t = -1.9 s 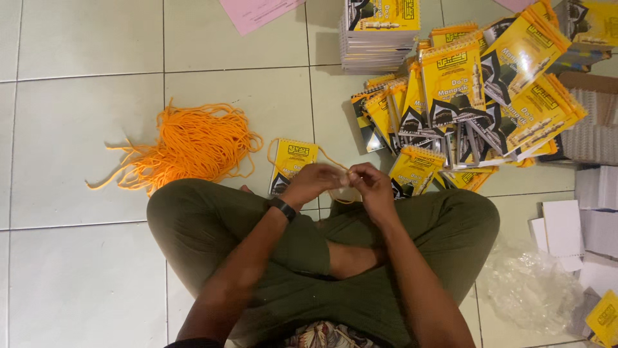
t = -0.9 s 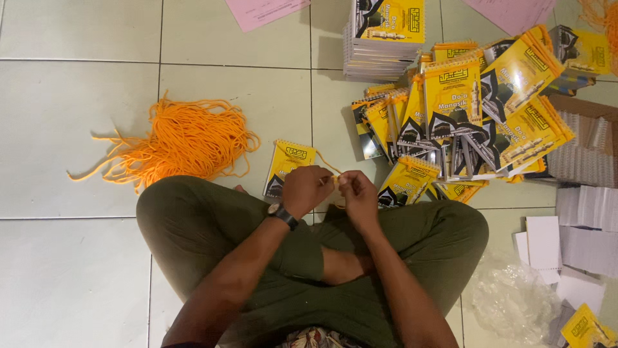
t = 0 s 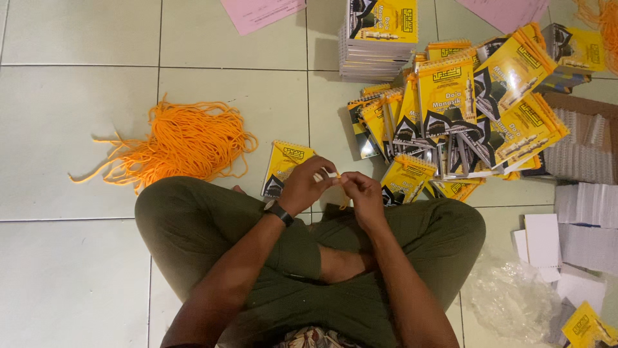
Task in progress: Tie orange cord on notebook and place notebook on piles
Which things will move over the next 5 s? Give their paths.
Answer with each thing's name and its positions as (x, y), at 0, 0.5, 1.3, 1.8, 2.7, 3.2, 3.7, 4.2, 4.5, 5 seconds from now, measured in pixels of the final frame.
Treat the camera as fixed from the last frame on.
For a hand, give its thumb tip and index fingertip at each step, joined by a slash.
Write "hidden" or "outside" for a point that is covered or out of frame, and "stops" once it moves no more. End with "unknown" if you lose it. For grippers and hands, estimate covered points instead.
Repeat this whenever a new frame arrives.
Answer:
yellow spiral notebook: (286, 167) (286, 167) (286, 167) (286, 167) (296, 177) (338, 320) (321, 256) (328, 274) (341, 257) (367, 255)
orange cord: (338, 178) (339, 179) (339, 183) (327, 197) (444, 208) (356, 203) (377, 215) (323, 229) (342, 228) (366, 229)
left hand: (335, 178)/(337, 169) (338, 177)/(331, 176) (336, 192)/(339, 175) (324, 207)/(315, 209) (290, 155)/(288, 155) (371, 295)/(358, 298) (310, 228)/(318, 232) (326, 233)/(331, 240) (340, 232)/(336, 232) (361, 227)/(364, 211)
right hand: (343, 177)/(338, 177) (341, 182)/(339, 183) (343, 183)/(338, 185) (333, 193)/(327, 198) (545, 232)/(542, 233) (355, 108)/(353, 120) (386, 188)/(390, 183) (316, 231)/(318, 221) (353, 233)/(354, 226) (377, 228)/(380, 224)

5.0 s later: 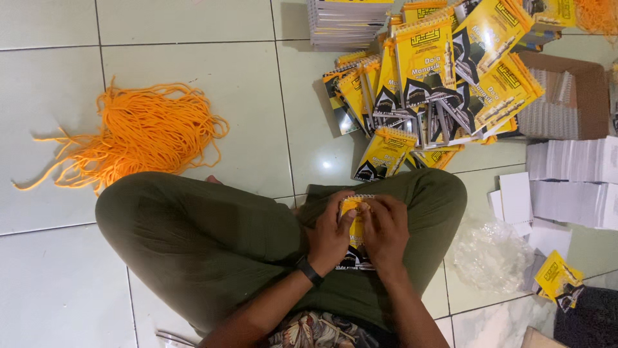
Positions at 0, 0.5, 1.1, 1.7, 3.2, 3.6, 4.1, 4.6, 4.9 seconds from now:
yellow spiral notebook: (357, 232) (364, 226) (356, 221) (347, 221) (416, 112) stops
orange cord: (355, 207) (360, 201) (349, 203) (357, 195) (443, 95) stops
orange cord: hidden hidden hidden hidden hidden (289, 171) (269, 127) (305, 168) (340, 140)
left hand: (349, 205)/(351, 188) (357, 201)/(359, 182) (358, 202)/(351, 190) (342, 191)/(337, 184) (135, 114)/(127, 118) (298, 154)/(299, 154) (71, 63)/(108, 102) (283, 162)/(286, 164) (304, 159)/(314, 154)
right hand: (365, 204)/(368, 199) (375, 204)/(377, 201) (369, 202)/(367, 197) (358, 201)/(369, 194) (344, 140)/(349, 136) (279, 184)/(283, 145) (348, 150)/(345, 155) (317, 172)/(310, 168) (311, 176)/(305, 145)

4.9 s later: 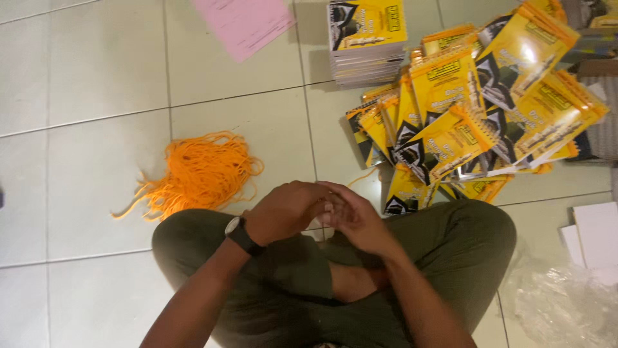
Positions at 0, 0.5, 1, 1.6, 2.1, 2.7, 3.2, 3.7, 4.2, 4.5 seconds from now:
yellow spiral notebook: (367, 24) (367, 21) (310, 144) (325, 172) (328, 170) (329, 170) (330, 170) (333, 171) stops
orange cord: (355, 181) (346, 204) (341, 204) (335, 221) (336, 224) stops
left hand: (319, 201)/(330, 195) (358, 28)/(322, 31) (310, 155)/(307, 145) (322, 182)/(325, 178) (321, 179)/(322, 171) (323, 185)/(320, 167) (322, 186)/(318, 167) (323, 186)/(320, 167) stops
right hand: (328, 216)/(322, 186) (372, 180)/(369, 176) (383, 167)/(381, 165) (378, 172)/(380, 170) (366, 183)/(368, 180) (366, 189)/(367, 189) (369, 189)/(370, 192) (368, 184)/(372, 176) (368, 183)/(384, 156) (360, 182)/(387, 154)

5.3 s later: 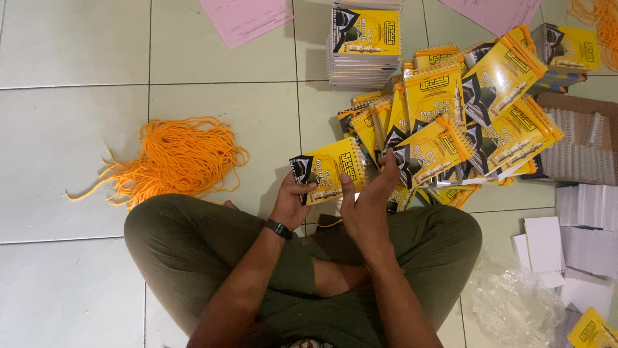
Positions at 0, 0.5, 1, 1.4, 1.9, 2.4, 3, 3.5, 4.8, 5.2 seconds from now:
yellow spiral notebook: (328, 171) (326, 170) (323, 168) (322, 168) (326, 170) (318, 190) (261, 190) stops
orange cord: (330, 222) (342, 210) (343, 211) (340, 213) (339, 213) (327, 177) (269, 157) (334, 179) (320, 187) (319, 188)
left hand: (318, 184)/(316, 162) (315, 183)/(314, 160) (313, 181)/(312, 160) (313, 183)/(312, 160) (316, 184)/(314, 161) (316, 150)/(317, 142) (130, 98)/(136, 94) (172, 112)/(184, 113) (316, 172)/(322, 170) (308, 164)/(314, 162)
right hand: (350, 174)/(391, 150) (379, 190)/(400, 166) (365, 183)/(378, 170) (364, 182)/(365, 188) (365, 182)/(379, 168) (342, 188)/(350, 170) (346, 215)/(343, 196) (371, 201)/(362, 188) (333, 214)/(337, 224) (340, 221)/(342, 230)

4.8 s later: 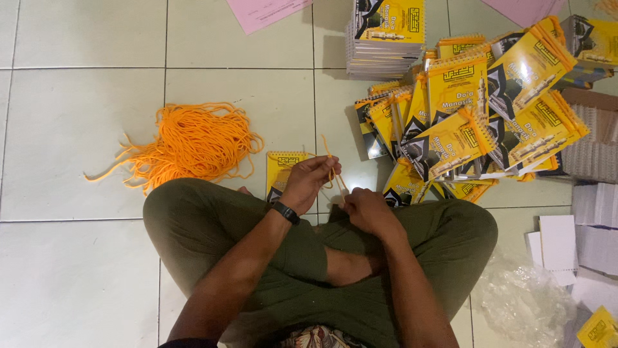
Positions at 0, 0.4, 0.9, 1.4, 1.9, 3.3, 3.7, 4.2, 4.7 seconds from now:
orange cord: (334, 176) (333, 177) (331, 178) (330, 177) (344, 193) (347, 185) (346, 188) (341, 180) (344, 174)
left hand: (332, 160)/(338, 159) (325, 152)/(329, 150) (319, 149)/(323, 145) (319, 148)/(323, 144) (345, 176)/(347, 175) (345, 189)/(346, 195) (348, 192)/(349, 194) (339, 182)/(344, 182) (337, 173)/(340, 168)
right hand: (346, 203)/(350, 213) (353, 210)/(355, 220) (353, 210)/(354, 216) (351, 210)/(354, 217) (360, 186)/(360, 167) (349, 184)/(347, 189) (353, 178)/(344, 181) (340, 190)/(341, 183) (348, 173)/(346, 171)

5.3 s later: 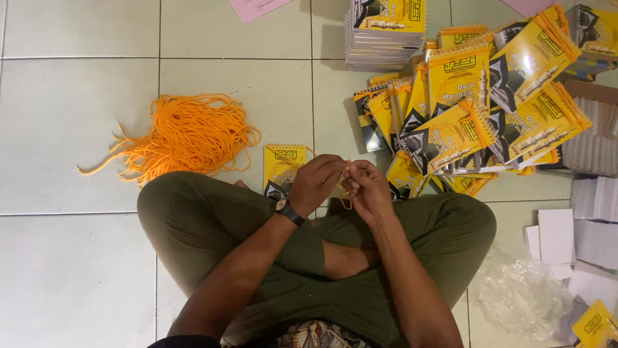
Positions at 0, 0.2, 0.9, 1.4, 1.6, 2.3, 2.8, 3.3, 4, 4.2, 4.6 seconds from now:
left hand: (341, 168)/(347, 161) (341, 166)/(347, 160) (343, 171)/(346, 167) (341, 168)/(338, 165) (339, 167)/(335, 166) (341, 181)/(342, 166) (342, 184)/(340, 181) (334, 178)/(337, 170) (333, 174)/(337, 171) (333, 174)/(333, 176) (341, 180)/(336, 182)
right hand: (351, 165)/(350, 165) (350, 165)/(349, 163) (352, 168)/(346, 168) (343, 172)/(342, 172) (342, 170)/(342, 169) (346, 174)/(344, 174) (347, 172)/(345, 180) (346, 170)/(341, 179) (352, 171)/(345, 176) (338, 178)/(338, 169) (341, 177)/(337, 177)

